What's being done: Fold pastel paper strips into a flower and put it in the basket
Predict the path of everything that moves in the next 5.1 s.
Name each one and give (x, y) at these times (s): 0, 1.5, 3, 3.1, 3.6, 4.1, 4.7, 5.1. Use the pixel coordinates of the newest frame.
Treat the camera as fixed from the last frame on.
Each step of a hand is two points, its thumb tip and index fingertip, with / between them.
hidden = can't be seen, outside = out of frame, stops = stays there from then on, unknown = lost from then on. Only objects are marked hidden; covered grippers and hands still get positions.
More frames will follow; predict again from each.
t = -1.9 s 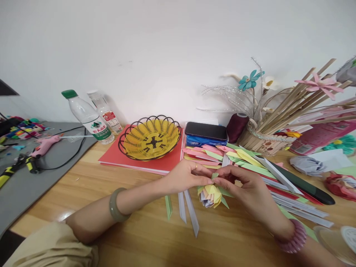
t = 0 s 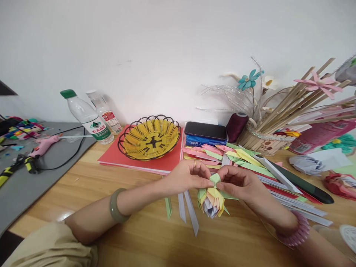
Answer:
pastel paper flower: (211, 200) (207, 199) (206, 191) (206, 191) (210, 181) (206, 169) stops
left hand: (216, 185)/(209, 180) (213, 184)/(207, 180) (203, 180)/(206, 183) (203, 179)/(207, 182) (219, 201)/(220, 161) (212, 180)/(212, 157) (221, 188)/(210, 159) (221, 189)/(210, 159)
right hand: (214, 183)/(218, 183) (212, 184)/(211, 185) (215, 182)/(213, 185) (216, 182)/(214, 185) (226, 185)/(217, 180) (214, 178)/(218, 186) (215, 177)/(223, 189) (214, 179)/(222, 191)

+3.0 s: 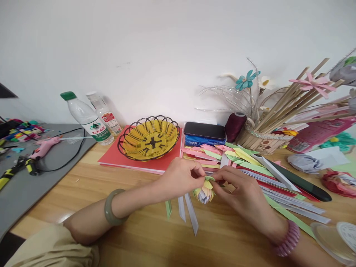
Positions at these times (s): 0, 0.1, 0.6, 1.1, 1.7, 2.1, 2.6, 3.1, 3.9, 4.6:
pastel paper flower: (205, 191) (205, 191) (209, 180) (205, 168) (205, 169) (206, 168) (206, 169) (206, 170) (208, 171) (209, 167)
left hand: (202, 179)/(206, 182) (202, 178)/(206, 182) (218, 199)/(219, 161) (211, 180)/(210, 157) (220, 186)/(209, 158) (220, 188)/(209, 158) (221, 189)/(210, 158) (221, 191)/(217, 162) (215, 186)/(214, 153) (210, 180)/(217, 156)
right hand: (214, 181)/(212, 184) (215, 181)/(213, 184) (225, 184)/(215, 180) (212, 177)/(216, 185) (214, 176)/(222, 188) (213, 178)/(221, 190) (214, 179)/(222, 192) (212, 177)/(214, 181) (216, 178)/(217, 169) (218, 176)/(219, 166)

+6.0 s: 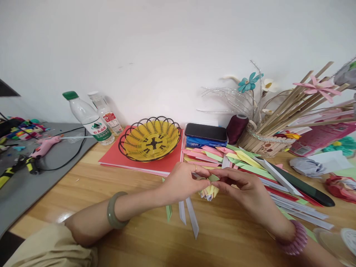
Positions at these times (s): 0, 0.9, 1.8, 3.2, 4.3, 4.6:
pastel paper flower: (209, 189) (210, 191) (211, 196) (212, 195) (206, 202) (204, 199)
left hand: (211, 182)/(214, 177) (212, 183)/(210, 178) (215, 183)/(210, 180) (213, 182)/(209, 177) (211, 190)/(213, 184) (211, 189)/(210, 185)
right hand: (213, 181)/(207, 173) (215, 179)/(217, 184) (215, 183)/(215, 183) (215, 182)/(214, 185) (213, 187)/(218, 189) (212, 186)/(217, 191)

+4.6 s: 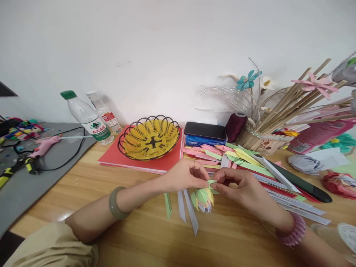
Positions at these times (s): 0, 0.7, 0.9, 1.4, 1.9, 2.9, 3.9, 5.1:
pastel paper flower: (203, 197) (201, 196) (201, 190) (202, 170) (209, 173) (208, 176) (207, 176) (203, 168)
left hand: (210, 186)/(210, 182) (204, 185)/(206, 184) (208, 176)/(211, 176) (210, 181)/(213, 159) (213, 174)/(214, 160) (210, 166)/(213, 170) (210, 176)/(215, 167) (209, 179)/(215, 161)
right hand: (211, 184)/(216, 189) (210, 184)/(210, 188) (210, 181)/(212, 186) (221, 174)/(219, 173) (215, 178)/(214, 185) (211, 183)/(215, 189) (215, 179)/(217, 186) (216, 177)/(213, 163)

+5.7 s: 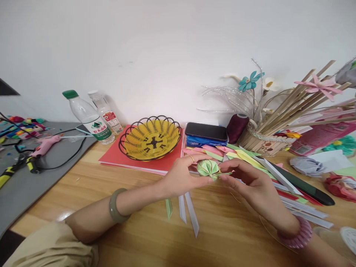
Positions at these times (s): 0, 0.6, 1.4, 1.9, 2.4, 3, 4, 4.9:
pastel paper flower: (209, 169) (210, 165) (207, 163) (207, 163) (211, 182) (208, 185) (211, 191) (208, 194)
left hand: (215, 181)/(216, 159) (214, 179)/(210, 153) (205, 176)/(210, 152) (208, 175)/(210, 152) (207, 170)/(213, 173) (212, 180)/(215, 174) (213, 178)/(209, 175) (209, 184)/(210, 180)
right hand: (220, 174)/(218, 167) (220, 174)/(222, 171) (218, 178)/(218, 171) (218, 177)/(218, 167) (220, 177)/(216, 170) (213, 176)/(209, 172) (214, 179)/(214, 179) (214, 180)/(216, 183)

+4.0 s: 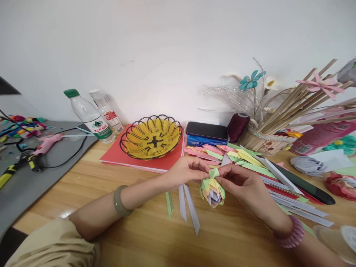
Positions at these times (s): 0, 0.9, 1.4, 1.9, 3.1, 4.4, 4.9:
pastel paper flower: (212, 190) (209, 193) (209, 193) (208, 190) (214, 182) (209, 173) (209, 173)
left hand: (215, 177)/(210, 174) (210, 183)/(211, 179) (211, 182)/(210, 179) (210, 178)/(209, 177) (216, 197)/(223, 161) (219, 190)/(215, 162) (222, 190)/(219, 160)
right hand: (216, 177)/(215, 178) (215, 179)/(217, 181) (215, 180)/(214, 182) (215, 178)/(213, 180) (229, 180)/(220, 178) (222, 177)/(217, 176) (219, 170)/(219, 176)

